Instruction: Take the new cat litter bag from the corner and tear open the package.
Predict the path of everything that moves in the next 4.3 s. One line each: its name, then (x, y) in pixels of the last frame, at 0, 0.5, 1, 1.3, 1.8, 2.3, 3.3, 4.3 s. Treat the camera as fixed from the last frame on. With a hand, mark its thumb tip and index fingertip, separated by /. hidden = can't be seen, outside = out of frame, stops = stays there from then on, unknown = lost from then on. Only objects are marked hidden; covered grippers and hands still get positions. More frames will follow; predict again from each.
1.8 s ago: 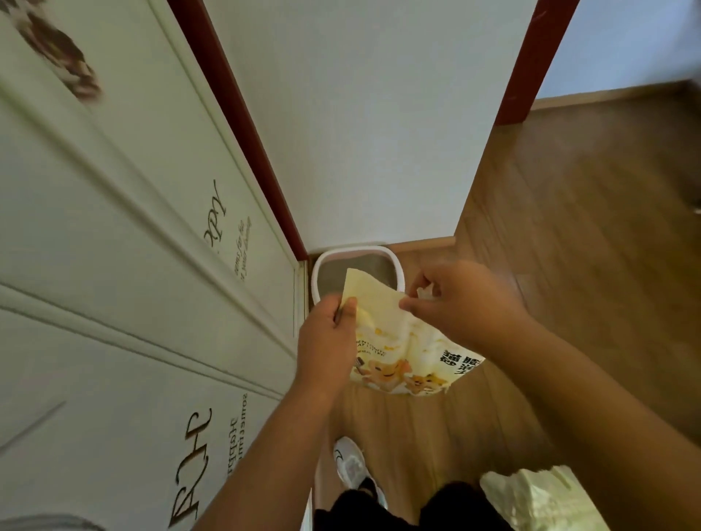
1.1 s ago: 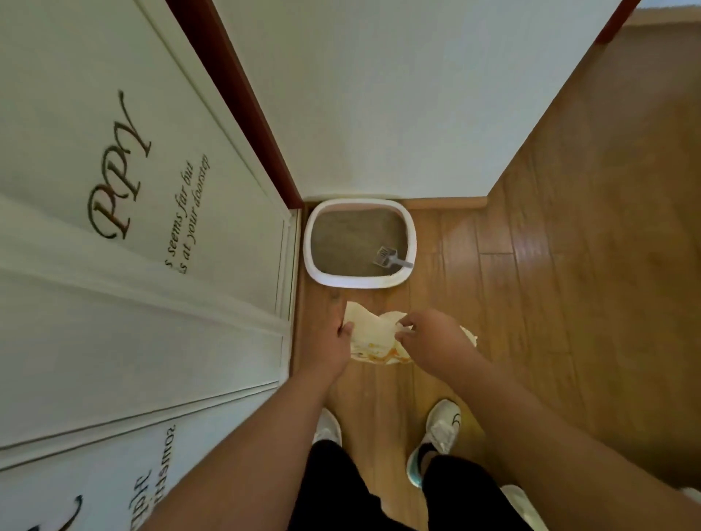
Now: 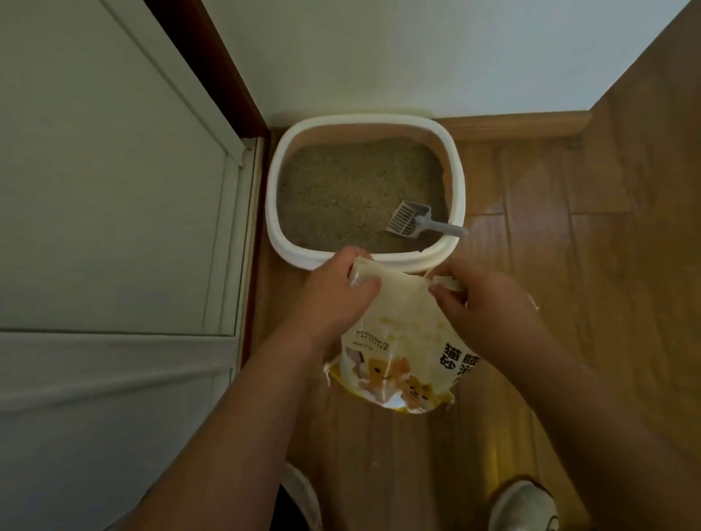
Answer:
yellow and cream cat litter bag: (400, 345) (399, 324) (408, 322) (409, 322) (410, 326) (410, 328) (423, 348) (429, 340)
left hand: (377, 275)/(378, 267) (368, 231)/(376, 231) (374, 229)/(389, 231) (397, 242)/(406, 212) (390, 253)/(412, 228) (409, 267)/(412, 259) (469, 288)/(466, 251) (433, 267)/(436, 266)
right hand: (431, 287)/(427, 277) (404, 240)/(401, 234) (440, 250)/(430, 232) (451, 255)/(448, 234) (456, 247)/(474, 263) (460, 254)/(467, 242) (450, 261)/(450, 259) (467, 272)/(451, 214)

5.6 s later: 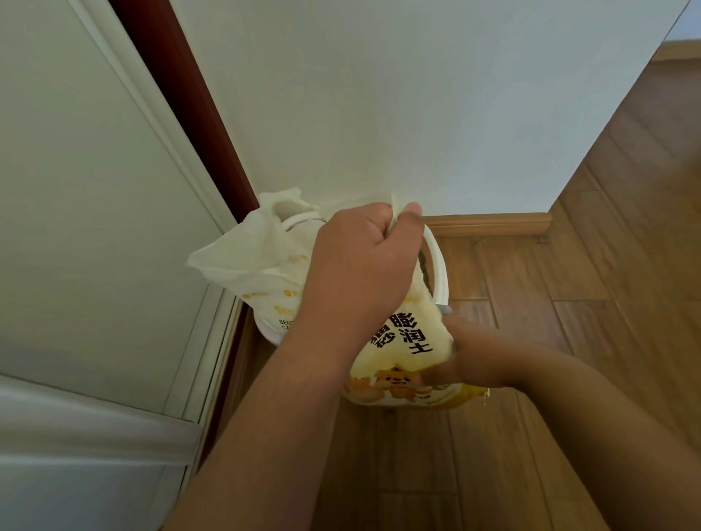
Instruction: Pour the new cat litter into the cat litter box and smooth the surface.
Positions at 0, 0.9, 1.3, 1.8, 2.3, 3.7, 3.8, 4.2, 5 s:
yellow and cream cat litter bag: (383, 326) (352, 303) (385, 280) (398, 278) (409, 280) (416, 291) (415, 292) (413, 292) (424, 293)
left hand: (415, 203)/(378, 254) (331, 146)/(292, 220) (356, 115)/(328, 169) (317, 154)/(321, 191) (320, 188)/(326, 214) (303, 224)/(300, 235) (304, 226)/(300, 239) (301, 230)/(295, 243) (309, 241)/(299, 249)
right hand: (415, 385)/(410, 331) (417, 355)/(420, 328) (470, 318)/(464, 303) (489, 287)/(487, 291) (502, 281)/(496, 280) (502, 261)/(499, 255) (500, 262)/(498, 254) (497, 260)/(493, 253) (501, 255)/(500, 249)

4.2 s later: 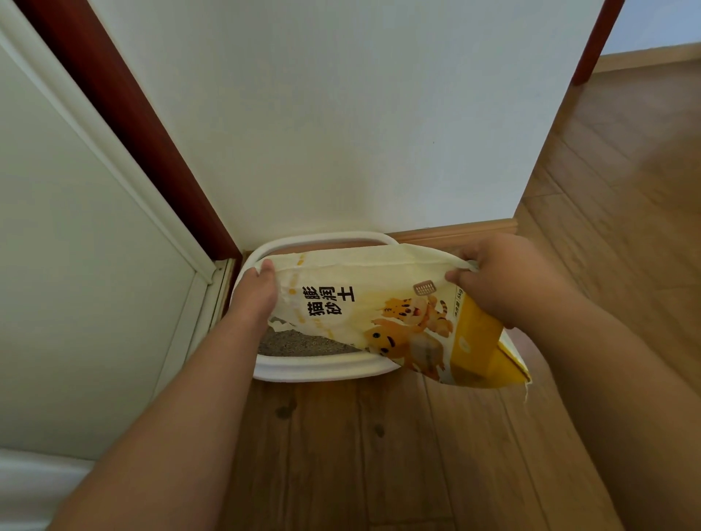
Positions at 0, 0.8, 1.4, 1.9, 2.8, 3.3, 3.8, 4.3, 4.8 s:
yellow and cream cat litter bag: (378, 307) (388, 307) (364, 309) (372, 311) (367, 308) (352, 311) (387, 307) (386, 309) (360, 319)
left hand: (264, 256)/(262, 270) (273, 266)/(266, 276) (242, 267)/(245, 277) (256, 270)/(255, 279) (248, 259)/(247, 262) (229, 278)/(227, 282) (272, 272)/(269, 277) (264, 273)/(262, 280) (235, 282)/(235, 285)
right hand: (449, 266)/(447, 260) (450, 261)/(452, 255) (427, 268)/(426, 262) (433, 265)/(431, 260) (435, 263)/(436, 259) (402, 266)/(409, 257) (448, 263)/(458, 256) (446, 264)/(454, 257) (412, 274)/(419, 272)

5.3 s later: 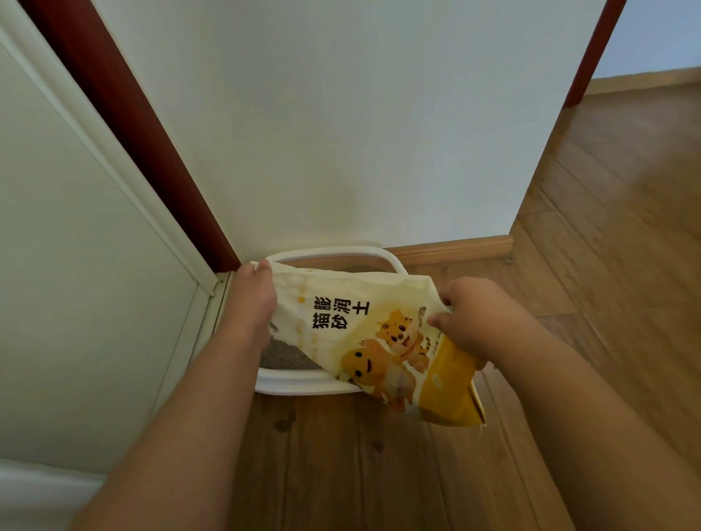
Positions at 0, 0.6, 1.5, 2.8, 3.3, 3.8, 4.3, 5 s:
yellow and cream cat litter bag: (367, 331) (361, 352) (360, 364) (370, 373) (375, 369) (381, 365) (396, 353) (418, 343)
left hand: (260, 260)/(270, 267) (295, 249)/(305, 275) (332, 255)/(327, 278) (329, 282)/(343, 286) (256, 344)/(263, 321) (256, 328)/(253, 325) (273, 316)/(272, 324) (285, 300)/(288, 307)
right hand: (427, 314)/(437, 312) (443, 360)/(439, 349) (341, 300)/(349, 274) (359, 288)/(351, 276) (383, 285)/(379, 284) (388, 282)/(378, 279) (403, 270)/(390, 257) (450, 241)/(446, 241)

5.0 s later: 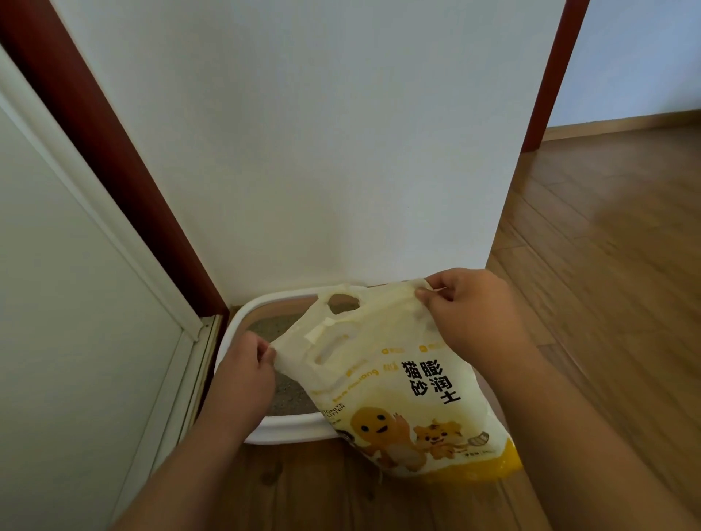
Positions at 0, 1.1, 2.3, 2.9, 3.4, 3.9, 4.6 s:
yellow and cream cat litter bag: (400, 383) (396, 385) (418, 393) (406, 390) (408, 387) (408, 385) (423, 396)
left hand: (271, 345)/(273, 353) (300, 339)/(302, 342) (375, 384)/(360, 354) (363, 367)/(358, 361) (367, 395)/(370, 381) (359, 392)/(362, 385) (382, 371)/(387, 400)
right hand: (423, 284)/(420, 284) (453, 297)/(449, 298) (476, 324)/(476, 322) (465, 348)/(462, 335) (454, 334)/(453, 330) (449, 358)/(435, 345) (453, 351)/(459, 374)

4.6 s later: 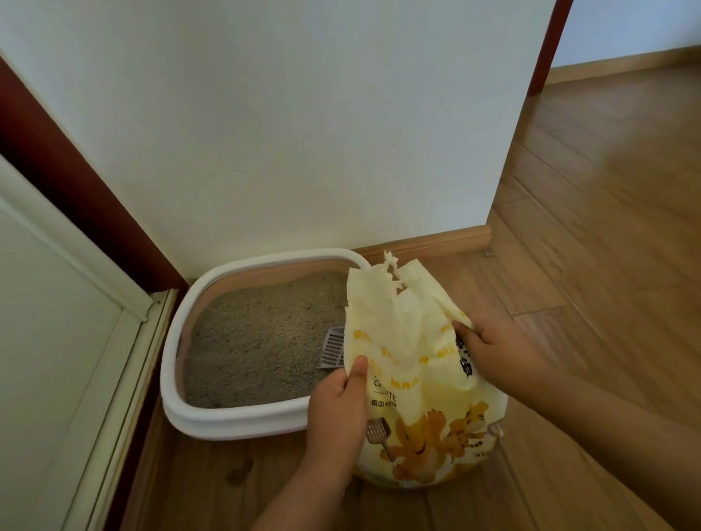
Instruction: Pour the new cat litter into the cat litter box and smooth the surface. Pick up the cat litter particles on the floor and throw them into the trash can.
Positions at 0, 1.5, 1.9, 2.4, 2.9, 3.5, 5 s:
yellow and cream cat litter bag: (416, 378) (448, 240) (442, 221) (441, 221) (432, 207) (428, 206) (400, 239)
left hand: (361, 349)/(370, 384) (386, 223)/(396, 243) (384, 204)/(392, 225) (393, 232)/(391, 240) (383, 215)/(382, 216) (378, 209)/(362, 193) (259, 395)/(246, 361)
right hand: (453, 318)/(461, 348) (507, 205)/(496, 218) (503, 185)/(491, 200) (505, 213)/(497, 217) (491, 198)/(497, 190) (465, 201)/(467, 192) (335, 335)/(362, 303)

